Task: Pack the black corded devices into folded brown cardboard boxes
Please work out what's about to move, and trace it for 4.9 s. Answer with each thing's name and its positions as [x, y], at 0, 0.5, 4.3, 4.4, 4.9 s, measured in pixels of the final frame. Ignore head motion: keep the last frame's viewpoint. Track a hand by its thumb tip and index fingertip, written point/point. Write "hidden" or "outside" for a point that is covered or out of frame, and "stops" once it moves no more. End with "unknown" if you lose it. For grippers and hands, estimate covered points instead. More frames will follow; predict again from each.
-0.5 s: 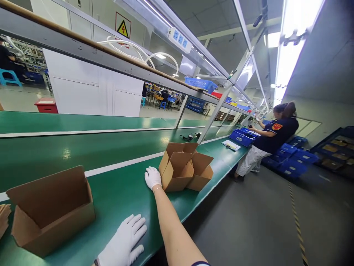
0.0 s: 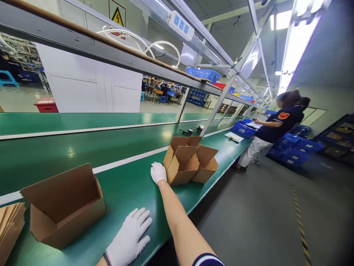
black corded device: [192, 131] [192, 131] [192, 131] [192, 131] [158, 137]
right hand: [153, 168]/[152, 165] [153, 169]/[152, 166] [151, 170]/[150, 168] [149, 166]/[149, 163] [150, 148]/[152, 144]

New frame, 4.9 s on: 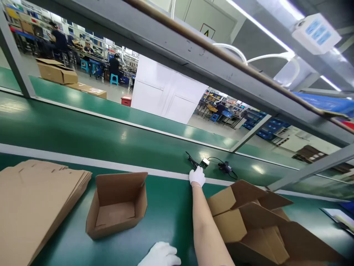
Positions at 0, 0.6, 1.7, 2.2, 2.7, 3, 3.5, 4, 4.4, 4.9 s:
folded brown cardboard box: [117, 205] [117, 205] [117, 205] [117, 205] [117, 205] [117, 205] [117, 205] [117, 205] [117, 205] [112, 225]
black corded device: [213, 165] [206, 167] [203, 169] [207, 166] outside hidden hidden hidden hidden hidden
left hand: [177, 263]/[182, 264] outside unknown
right hand: [194, 171]/[198, 167] [185, 170]/[187, 170] [207, 166]/[209, 164] [197, 163]/[203, 161] outside/[229, 235] outside outside outside outside/[134, 256] [112, 220]/[107, 204]

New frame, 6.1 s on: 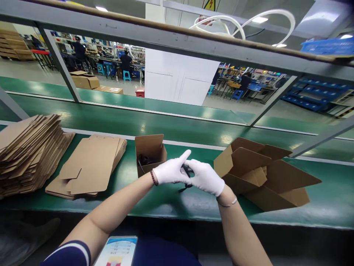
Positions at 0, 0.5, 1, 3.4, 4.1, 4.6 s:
black corded device: [186, 173] [172, 162] hidden hidden hidden [156, 164]
left hand: [190, 180]/[190, 152] [170, 141]/[167, 139] [150, 165]/[155, 150] unknown
right hand: [185, 176]/[181, 163] [176, 165]/[175, 154] unknown

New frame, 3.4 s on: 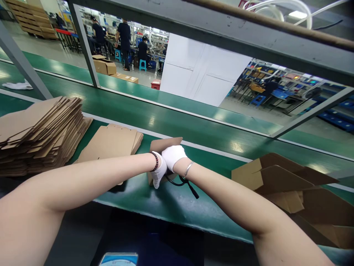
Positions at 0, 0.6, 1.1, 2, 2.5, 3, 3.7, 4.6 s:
folded brown cardboard box: hidden hidden [167, 160] [166, 156] [167, 156] [174, 157] [167, 160] [163, 153]
black corded device: hidden hidden [176, 166] [158, 157] [166, 158] [174, 160] hidden hidden

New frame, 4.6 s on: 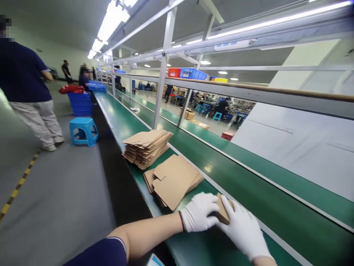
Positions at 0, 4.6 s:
folded brown cardboard box: [222, 209] [242, 198]
left hand: [216, 220]/[217, 208] outside/[281, 257]
right hand: [219, 218]/[222, 198] outside

